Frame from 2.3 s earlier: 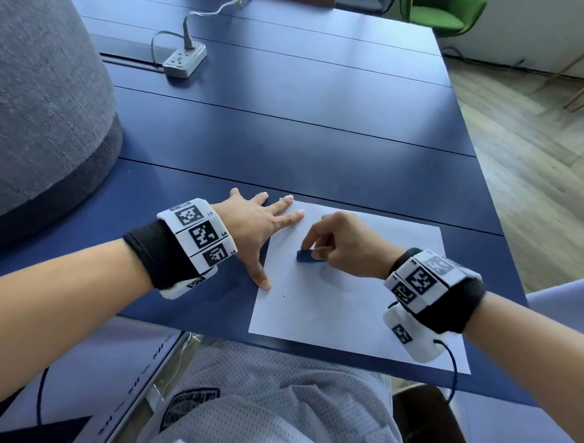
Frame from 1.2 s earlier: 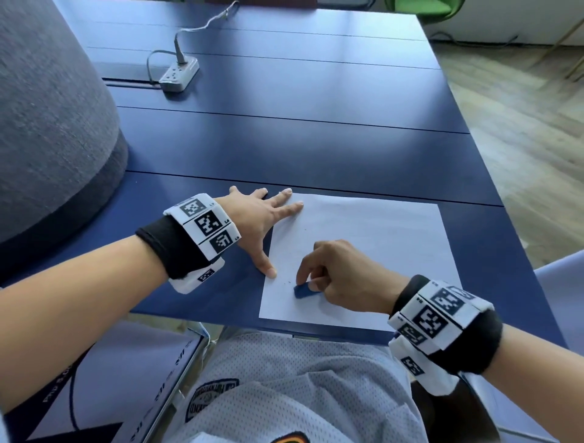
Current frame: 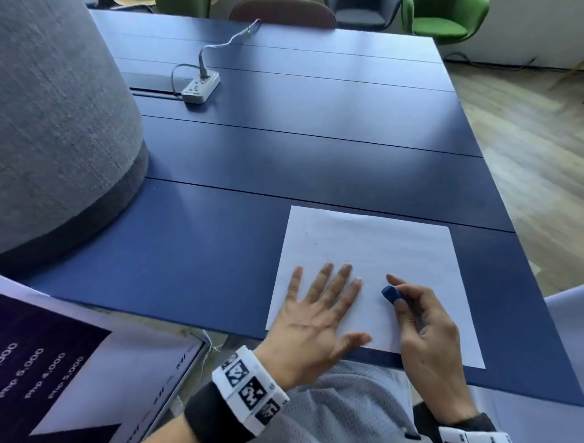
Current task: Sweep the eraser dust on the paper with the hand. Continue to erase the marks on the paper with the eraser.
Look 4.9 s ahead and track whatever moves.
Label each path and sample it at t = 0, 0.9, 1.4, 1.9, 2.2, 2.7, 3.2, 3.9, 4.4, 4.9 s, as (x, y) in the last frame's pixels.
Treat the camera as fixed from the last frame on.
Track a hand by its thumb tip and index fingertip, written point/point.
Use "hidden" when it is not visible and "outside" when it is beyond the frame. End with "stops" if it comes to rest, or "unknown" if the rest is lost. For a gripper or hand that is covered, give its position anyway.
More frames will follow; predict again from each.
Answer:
small blue eraser: (392, 295) (392, 295) (383, 301) (383, 299) (381, 301) (378, 300) (379, 297) (354, 224) (345, 221) (335, 230)
left hand: (367, 336)/(357, 277) (308, 311)/(280, 260) (372, 273)/(367, 229) (352, 297)/(338, 243) (330, 271)/(307, 222) (315, 268)/(296, 221) (312, 281)/(323, 224) (304, 265)/(320, 221) (303, 266)/(322, 218) (301, 269)/(325, 215)
right hand: (395, 302)/(389, 290) (394, 304)/(388, 291) (386, 310)/(380, 299) (384, 308)/(380, 299) (381, 310)/(379, 299) (380, 311)/(377, 296) (380, 307)/(379, 296) (356, 221)/(355, 221) (346, 219)/(344, 220) (338, 228)/(335, 229)

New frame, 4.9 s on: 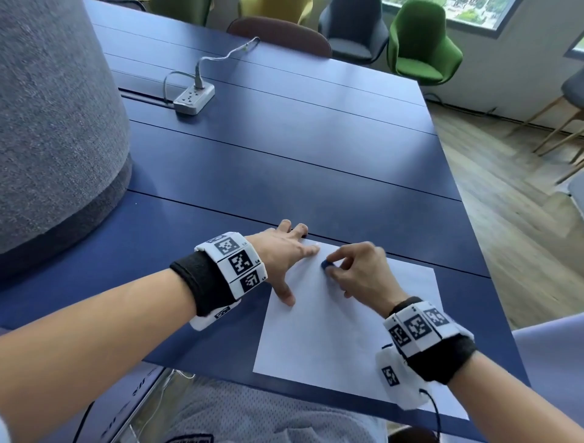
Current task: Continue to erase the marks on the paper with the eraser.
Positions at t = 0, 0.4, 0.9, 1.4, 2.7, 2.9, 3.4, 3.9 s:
small blue eraser: (328, 266) (339, 261) (322, 274) (327, 264) (318, 288) (324, 264) (313, 284) (321, 283)
left hand: (291, 305)/(317, 248) (291, 305)/(317, 249) (290, 304)/(315, 247) (292, 303)/(316, 243) (287, 319)/(314, 244) stops
right hand: (331, 264)/(327, 265) (343, 260)/(338, 259) (323, 275)/(318, 271) (334, 264)/(326, 260) (324, 287)/(312, 283) (328, 264)/(319, 261) (320, 281)/(310, 279) (325, 284)/(317, 278)

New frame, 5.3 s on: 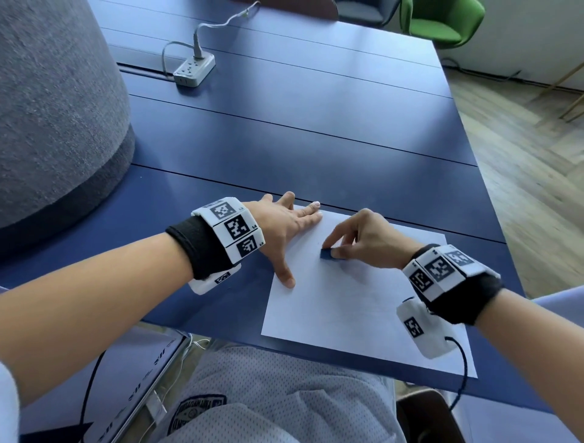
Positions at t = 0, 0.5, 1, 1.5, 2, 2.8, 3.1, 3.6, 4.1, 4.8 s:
small blue eraser: (328, 253) (333, 227) (335, 224) (319, 259) (322, 261) (323, 280) (324, 288) (318, 245) (316, 301) (308, 290)
right hand: (332, 252)/(325, 248) (333, 226)/(332, 223) (333, 222)/(335, 221) (322, 257)/(318, 253) (325, 263)/(320, 259) (324, 277)/(318, 273) (326, 284)/(320, 280) (322, 245)/(319, 242) (319, 298)/(312, 295) (311, 290)/(305, 286)

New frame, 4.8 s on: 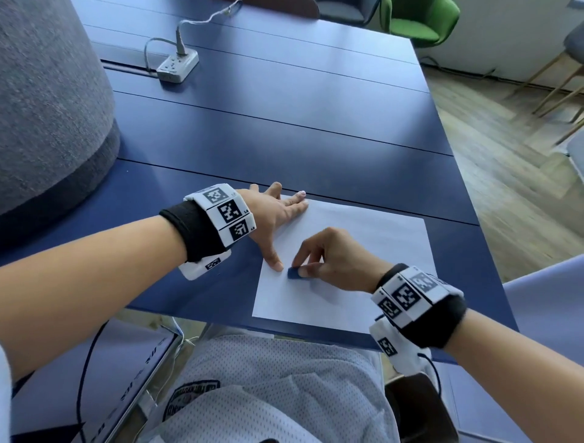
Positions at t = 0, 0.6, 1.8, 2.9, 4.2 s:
small blue eraser: (296, 273) (276, 283) (312, 244) (323, 212) (319, 213)
right hand: (299, 274)/(293, 269) (278, 283)/(271, 277) (315, 244)/(309, 239) (324, 213)/(323, 210) (319, 211)/(318, 208)

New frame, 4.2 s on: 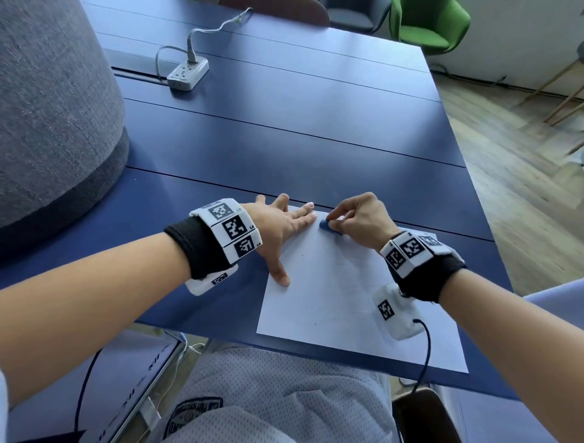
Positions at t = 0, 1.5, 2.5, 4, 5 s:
small blue eraser: (328, 226) (309, 309) (317, 307) (332, 234) (327, 241)
right hand: (327, 224)/(326, 220) (312, 305)/(303, 301) (323, 305)/(312, 299) (334, 231)/(331, 230) (331, 240)/(327, 238)

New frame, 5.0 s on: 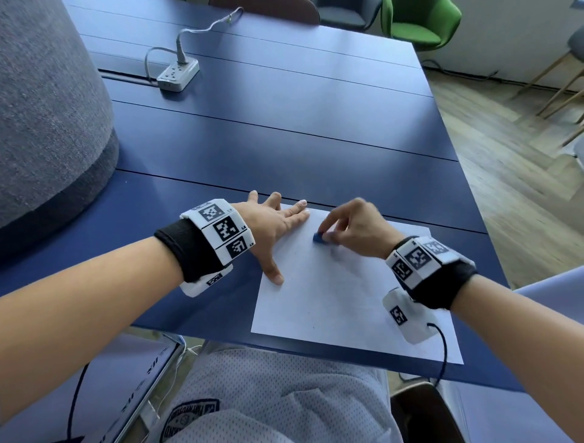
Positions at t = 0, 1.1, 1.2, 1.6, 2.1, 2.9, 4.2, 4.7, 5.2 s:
small blue eraser: (320, 238) (337, 227) (325, 238) (323, 236) (314, 248) (321, 275) (323, 267) (317, 284) (316, 303)
right hand: (325, 237)/(320, 235) (337, 226)/(336, 225) (328, 238)/(325, 237) (326, 233)/(323, 232) (318, 247)/(314, 244) (325, 272)/(319, 269) (327, 266)/(322, 265) (322, 281)/(314, 280) (322, 297)/(313, 295)

